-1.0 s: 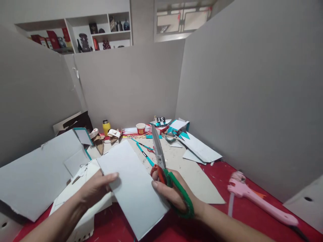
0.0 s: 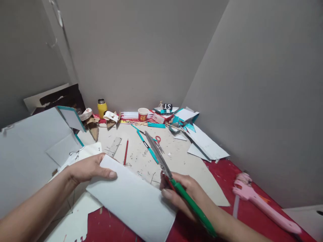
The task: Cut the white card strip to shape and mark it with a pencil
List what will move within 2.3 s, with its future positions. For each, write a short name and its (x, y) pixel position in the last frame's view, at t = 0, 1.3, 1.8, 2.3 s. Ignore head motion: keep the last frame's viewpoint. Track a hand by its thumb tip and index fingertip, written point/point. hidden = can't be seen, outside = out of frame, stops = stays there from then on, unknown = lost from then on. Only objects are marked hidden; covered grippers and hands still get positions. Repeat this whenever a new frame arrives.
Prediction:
white card strip: (132, 200) (116, 187) (123, 160) (115, 164)
large scissors with green and orange handles: (171, 179) (153, 171) (160, 156) (161, 166)
left hand: (117, 177)/(121, 175) (93, 135)/(108, 140) (120, 159)/(127, 152) (113, 164)/(119, 148)
right hand: (161, 188)/(170, 195) (140, 184)/(152, 186) (143, 166)/(148, 170) (158, 179)/(154, 181)

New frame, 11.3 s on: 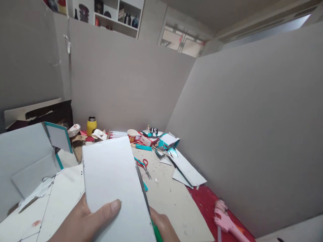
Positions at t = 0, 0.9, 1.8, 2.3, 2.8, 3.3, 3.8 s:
white card strip: hidden (116, 191) (115, 191) (114, 191) (115, 188) (121, 175) (102, 156)
large scissors with green and orange handles: (151, 218) (152, 219) (157, 201) (159, 193) (158, 204) (168, 202) (150, 209)

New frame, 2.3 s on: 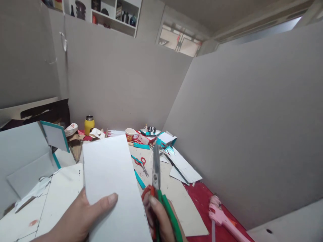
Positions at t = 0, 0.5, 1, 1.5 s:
white card strip: (112, 188) (113, 186) (119, 173) (100, 154)
large scissors with green and orange handles: (156, 190) (155, 200) (165, 198) (148, 205)
left hand: (117, 190)/(120, 175) (120, 182)/(119, 172) (129, 202)/(137, 209) (113, 181)/(120, 182)
right hand: (149, 195)/(140, 213) (139, 219)/(137, 221) (147, 211)/(144, 214) (149, 224)/(139, 225)

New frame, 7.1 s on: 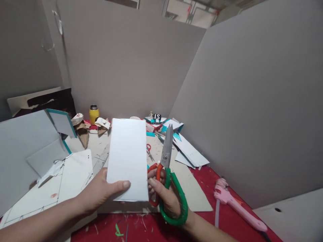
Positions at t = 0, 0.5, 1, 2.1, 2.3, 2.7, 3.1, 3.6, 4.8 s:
white card strip: (128, 158) (151, 148) (144, 151) (127, 183) (123, 184) (143, 154) (124, 174) (130, 195) (141, 162)
large scissors with green and orange handles: (165, 167) (182, 165) (185, 174) (160, 164) (154, 171) (176, 158) (160, 176) (165, 174) (198, 165)
left hand: (131, 181)/(134, 173) (128, 176)/(130, 179) (116, 160)/(118, 162) (105, 149)/(108, 146) (104, 147)/(107, 145) (109, 153)/(116, 155) (122, 173)/(127, 170) (128, 193)/(134, 184) (119, 167)/(121, 167)
right hand: (149, 178)/(149, 180) (160, 169)/(160, 171) (160, 179)/(159, 179) (147, 173)/(149, 177) (145, 183)/(149, 187) (157, 166)/(160, 163) (147, 190)/(147, 186) (149, 185)/(151, 189) (178, 165)/(172, 169)

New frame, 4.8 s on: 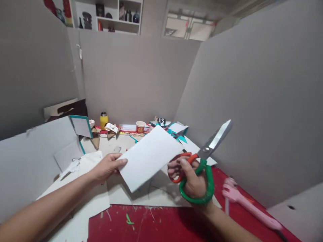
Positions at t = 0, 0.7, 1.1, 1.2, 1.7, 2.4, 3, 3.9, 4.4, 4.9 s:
white card strip: (150, 157) (139, 185) (136, 189) (137, 185) (151, 154) (136, 159) (122, 139) (148, 156) (146, 152) (112, 137)
large scissors with green and orange handles: (201, 157) (181, 152) (162, 173) (165, 171) (185, 159) (175, 168) (167, 171) (175, 165) (178, 164) hidden
left hand: (131, 161)/(132, 162) (123, 155)/(124, 160) (118, 148)/(121, 153) (117, 145)/(121, 152) (140, 174)/(145, 171) (146, 182)/(152, 186) (134, 163)/(135, 176) (145, 186)/(145, 189) (154, 189)/(154, 201) (130, 160)/(133, 169)
right hand: (182, 157)/(179, 163) (170, 156)/(168, 163) (154, 185)/(160, 188) (156, 182)/(159, 185) (167, 164)/(166, 161) (160, 174)/(160, 178) (165, 177)/(162, 186) (159, 174)/(161, 184) (159, 171)/(161, 186) unknown

